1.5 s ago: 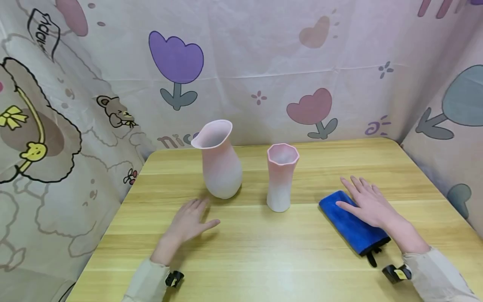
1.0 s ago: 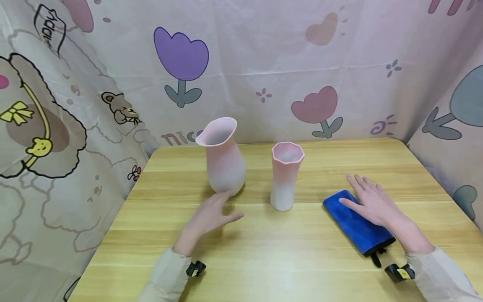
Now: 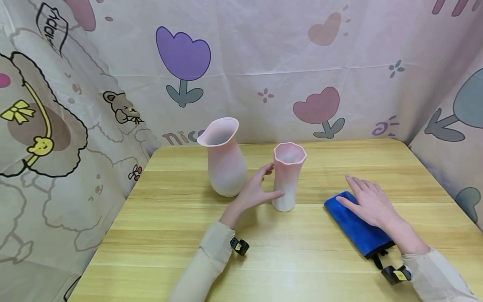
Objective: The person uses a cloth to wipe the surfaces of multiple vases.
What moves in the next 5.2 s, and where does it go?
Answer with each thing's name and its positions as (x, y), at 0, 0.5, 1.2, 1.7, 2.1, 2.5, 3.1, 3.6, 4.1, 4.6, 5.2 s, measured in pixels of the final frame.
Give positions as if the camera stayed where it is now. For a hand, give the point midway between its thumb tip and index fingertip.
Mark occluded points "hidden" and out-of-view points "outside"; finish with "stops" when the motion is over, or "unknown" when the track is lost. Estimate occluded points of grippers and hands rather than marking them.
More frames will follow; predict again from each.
blue cleaning cloth: (357, 224) (357, 224) (353, 222) (355, 222) (354, 221) (354, 220) (343, 203) (318, 178) (313, 180) (316, 175) (314, 196)
right hand: (341, 188) (338, 191) (339, 204) (336, 206) (333, 206) (331, 202) (329, 180) (310, 163) (308, 159) (307, 157) (298, 177)

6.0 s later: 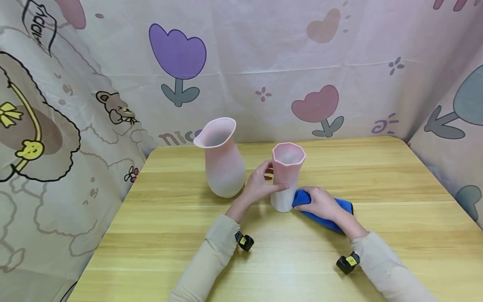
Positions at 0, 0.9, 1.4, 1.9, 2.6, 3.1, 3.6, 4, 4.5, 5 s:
blue cleaning cloth: (323, 211) (316, 193) (321, 175) (318, 174) (312, 175) (313, 189) (317, 201) (319, 204) (322, 209) (316, 197)
right hand: (292, 202) (300, 175) (313, 155) (313, 155) (308, 158) (303, 171) (299, 183) (298, 187) (298, 192) (299, 179)

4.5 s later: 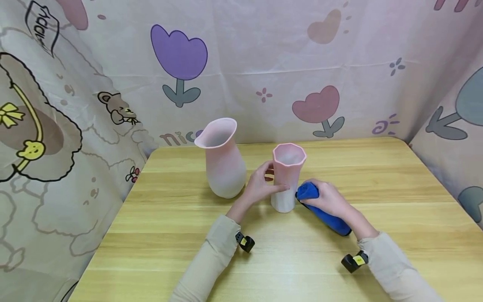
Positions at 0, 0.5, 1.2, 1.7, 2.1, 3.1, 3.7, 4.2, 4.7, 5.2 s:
blue cleaning cloth: (322, 210) (317, 197) (319, 182) (325, 182) (326, 185) (323, 191) (321, 194) (317, 174) (310, 184) (310, 197)
right hand: (298, 193) (299, 179) (310, 163) (318, 163) (319, 168) (315, 174) (311, 176) (310, 156) (298, 166) (292, 180)

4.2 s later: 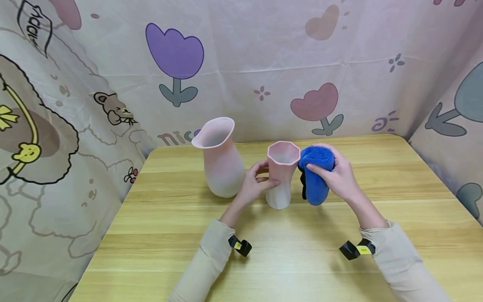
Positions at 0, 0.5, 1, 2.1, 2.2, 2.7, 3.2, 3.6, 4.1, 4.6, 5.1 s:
blue cleaning cloth: (315, 174) (308, 183) (309, 196) (312, 199) (311, 196) (315, 175) (311, 183) (310, 192) (312, 199) (317, 209) (312, 203)
right hand: (309, 155) (297, 166) (290, 179) (289, 183) (290, 180) (304, 156) (297, 165) (292, 175) (289, 184) (288, 200) (289, 186)

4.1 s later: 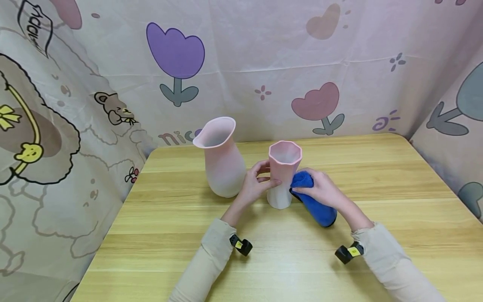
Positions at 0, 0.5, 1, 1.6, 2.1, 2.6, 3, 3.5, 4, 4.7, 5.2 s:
blue cleaning cloth: (313, 199) (318, 209) (314, 202) (312, 192) (316, 181) (321, 181) (324, 184) (320, 184) (320, 185) (320, 190) (318, 192)
right hand: (290, 183) (289, 200) (290, 186) (295, 173) (302, 161) (310, 162) (313, 166) (310, 166) (310, 166) (309, 171) (306, 174)

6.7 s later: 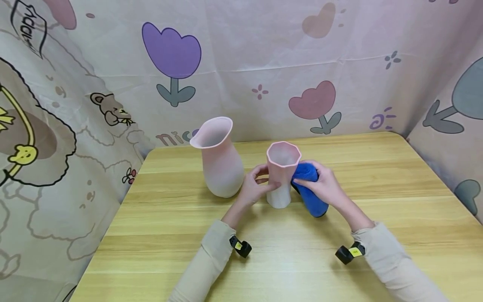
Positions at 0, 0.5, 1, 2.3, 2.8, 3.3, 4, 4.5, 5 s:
blue cleaning cloth: (309, 190) (311, 196) (314, 204) (312, 195) (315, 180) (314, 179) (310, 194) (312, 203) (317, 207)
right hand: (294, 172) (291, 178) (289, 188) (292, 176) (302, 161) (302, 161) (291, 177) (288, 187) (288, 194)

